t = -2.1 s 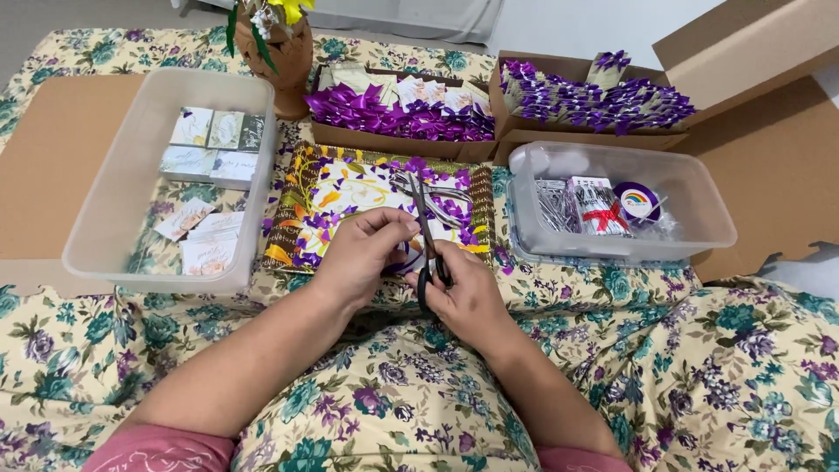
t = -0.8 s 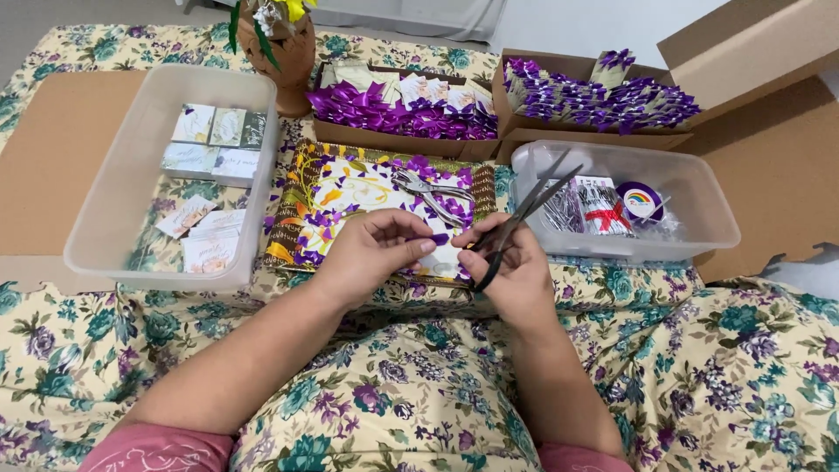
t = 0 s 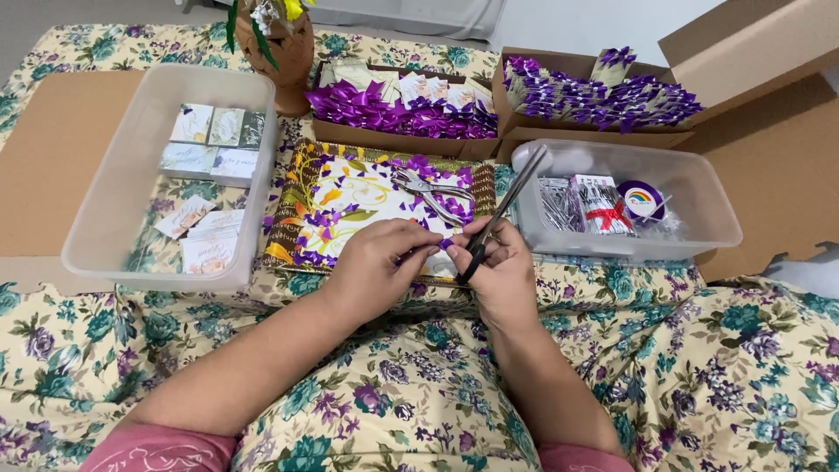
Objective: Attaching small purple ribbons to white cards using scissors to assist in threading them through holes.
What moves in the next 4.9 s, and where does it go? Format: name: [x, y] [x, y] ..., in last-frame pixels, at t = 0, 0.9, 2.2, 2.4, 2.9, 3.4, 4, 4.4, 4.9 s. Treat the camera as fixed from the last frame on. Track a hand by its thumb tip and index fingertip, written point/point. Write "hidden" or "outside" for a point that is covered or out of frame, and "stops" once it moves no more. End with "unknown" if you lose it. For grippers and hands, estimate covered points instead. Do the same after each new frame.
black-handled scissors: [496, 218] [450, 268] [448, 246] [441, 256] [435, 252] [428, 248] stops
small purple ribbon piece: [444, 244] [421, 233] [419, 237] [424, 243] [436, 252] [440, 264] [432, 255] [434, 247] [431, 240]
left hand: [429, 246]/[439, 236] [417, 252]/[423, 254] [414, 247]/[428, 221] [419, 251]/[425, 232] [429, 268]/[429, 253] [420, 276]/[427, 274] [420, 256]/[422, 250] [426, 250]/[426, 239] [426, 253]/[425, 228]
right hand: [448, 247]/[469, 230] [449, 312]/[450, 274] [461, 272]/[464, 260] [450, 269]/[446, 264] [447, 258]/[445, 235] [458, 251]/[446, 248] [436, 269]/[439, 254] [441, 248]/[449, 239] [435, 256]/[446, 237]

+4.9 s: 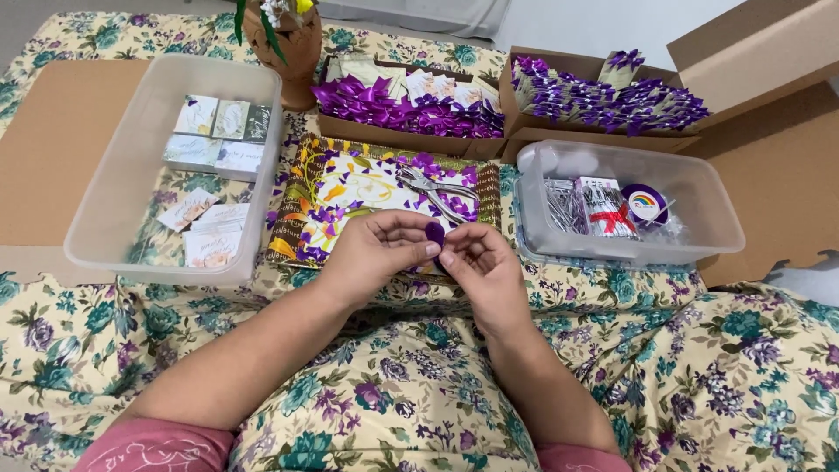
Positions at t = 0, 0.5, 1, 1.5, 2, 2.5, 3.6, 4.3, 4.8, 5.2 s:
small purple ribbon piece: [435, 239] [433, 241] [435, 248] [434, 252] [439, 256] [438, 257] [431, 256] [411, 210] [415, 222] [415, 222]
left hand: [431, 251]/[429, 226] [428, 254]/[427, 228] [429, 259]/[428, 231] [426, 268]/[431, 239] [426, 263]/[430, 245] [427, 262]/[432, 240] [424, 262]/[428, 248] [406, 220]/[405, 203] [407, 232]/[410, 216] [405, 233]/[409, 217]
right hand: [439, 254]/[450, 236] [439, 260]/[451, 237] [449, 256]/[450, 233] [438, 260]/[437, 248] [442, 255]/[441, 245] [445, 255]/[440, 249] [499, 230]/[490, 220] [568, 225]/[563, 222] [586, 213]/[581, 210] [582, 210]/[580, 203]

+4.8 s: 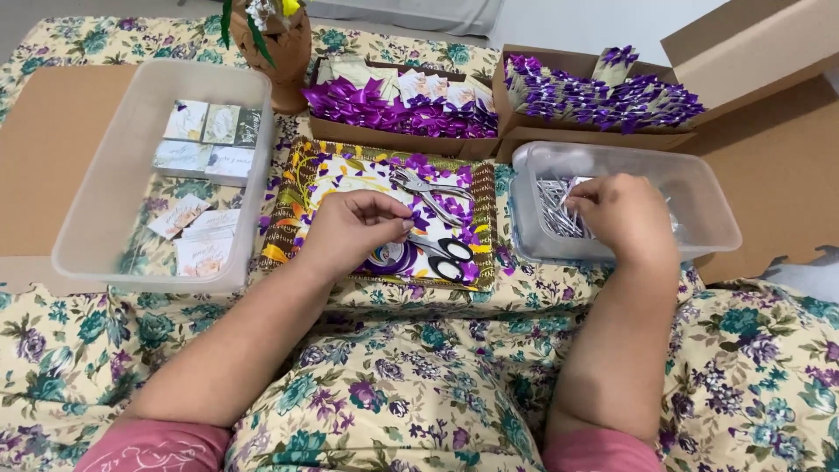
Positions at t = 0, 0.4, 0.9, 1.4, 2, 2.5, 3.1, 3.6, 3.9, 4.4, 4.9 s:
small purple ribbon piece: [409, 220] [409, 221] [417, 226] [421, 221] [420, 226] [422, 234] [418, 242] [415, 243] [416, 244] [423, 235] [419, 230]
silver twist tie: [566, 197] [565, 198] [523, 214] [420, 230] [412, 242] [414, 247] [414, 263] [416, 264] [418, 266] [417, 258] [411, 252]
left hand: [401, 231]/[404, 214] [400, 232]/[403, 215] [404, 236]/[407, 220] [404, 231]/[405, 214] [401, 234]/[403, 220] [404, 240]/[405, 224] [408, 248]/[408, 235] [409, 246]/[409, 234] [409, 254]/[410, 235] [406, 240]/[406, 221] [404, 230]/[402, 212]
right hand: [581, 209]/[576, 206] [577, 206]/[575, 199] [525, 218]/[542, 217] [421, 241]/[423, 217] [413, 248]/[426, 212] [410, 260]/[417, 208] [418, 256]/[417, 235] [422, 255]/[420, 241] [424, 255]/[420, 242] [423, 263]/[436, 227] [414, 270]/[425, 230]

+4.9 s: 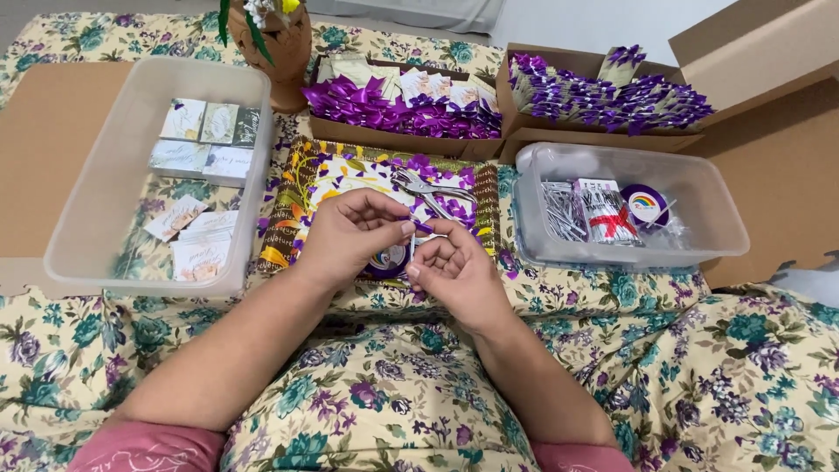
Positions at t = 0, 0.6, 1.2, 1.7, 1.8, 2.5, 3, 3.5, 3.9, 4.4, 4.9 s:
small purple ribbon piece: [419, 229] [425, 241] [424, 249] [424, 250] [422, 251] [436, 246] [434, 242] [431, 248] [422, 237] stops
silver twist tie: [412, 252] [421, 262] [423, 268] [426, 264] [426, 263] [425, 267] [430, 261] [432, 264] [434, 245] [424, 248] [425, 252]
left hand: [405, 229]/[402, 212] [414, 246]/[416, 229] [419, 263]/[422, 242] [422, 265]/[421, 250] [425, 264]/[421, 250] [418, 252]/[422, 238] [420, 253]/[422, 236] [427, 259]/[427, 243] [414, 237]/[414, 221] [415, 238]/[417, 221] [418, 236]/[423, 230]
right hand: [415, 270]/[426, 230] [433, 248]/[425, 240] [438, 245]/[430, 248] [437, 244]/[434, 250] [436, 248]/[430, 252] [450, 248]/[443, 237] [430, 247]/[437, 228] [442, 246]/[436, 249] [430, 257]/[430, 252] [425, 256]/[418, 270] [423, 260]/[416, 272]

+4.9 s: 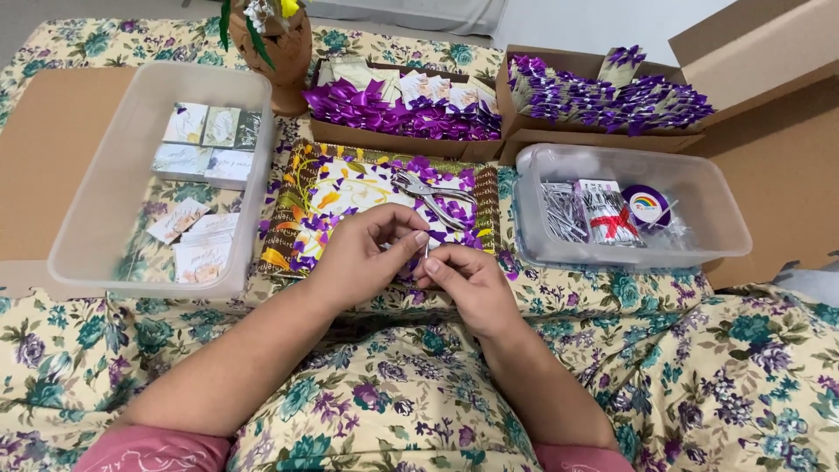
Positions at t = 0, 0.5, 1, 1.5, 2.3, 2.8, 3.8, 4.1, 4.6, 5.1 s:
small purple ribbon piece: [423, 240] [423, 239] [420, 239] [443, 241] [442, 246] stops
silver twist tie: [426, 253] [426, 253] [423, 254] [428, 260] [438, 271] [448, 265] [443, 267] [438, 271] stops
left hand: [420, 236]/[424, 230] [417, 240]/[419, 230] [417, 238]/[415, 226] [432, 241]/[426, 213] [437, 246]/[432, 215] [423, 241]/[433, 211] [434, 265]/[437, 215] [437, 262]/[441, 217] [439, 265]/[466, 247] [430, 257]/[438, 205]
right hand: [425, 261]/[418, 272] [426, 260]/[418, 271] [425, 261]/[417, 274] [424, 271]/[418, 286] [453, 251]/[441, 254] [450, 250]/[455, 237] [446, 255]/[449, 250] stops

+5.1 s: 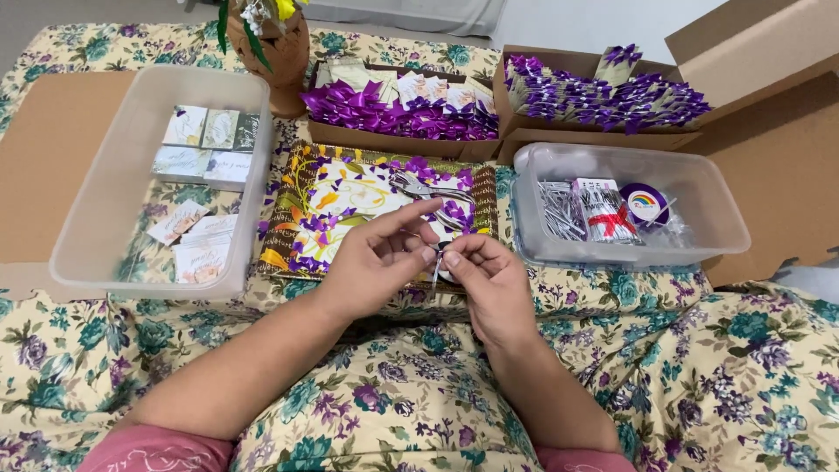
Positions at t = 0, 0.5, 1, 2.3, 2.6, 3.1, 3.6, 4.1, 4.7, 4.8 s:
small purple ribbon piece: [437, 250] [431, 250] [434, 259] [455, 282] [453, 272] [436, 263] [442, 262] [445, 250] [444, 257] [441, 257]
left hand: [428, 257]/[435, 205] [425, 251]/[423, 201] [430, 261]/[431, 214] [443, 280]/[448, 218] [435, 256]/[454, 243] [432, 255]/[443, 250] [422, 245]/[433, 252] [432, 247]/[440, 238] [426, 268]/[432, 263] [425, 269]/[432, 268]
right hand: [446, 254]/[448, 246] [456, 267]/[430, 257] [439, 260]/[437, 258] [461, 262]/[445, 257] [451, 263]/[435, 255] [436, 271]/[432, 269] [447, 270]/[440, 273] [439, 264]/[446, 255] [438, 269]/[436, 267] [434, 280]/[429, 284]

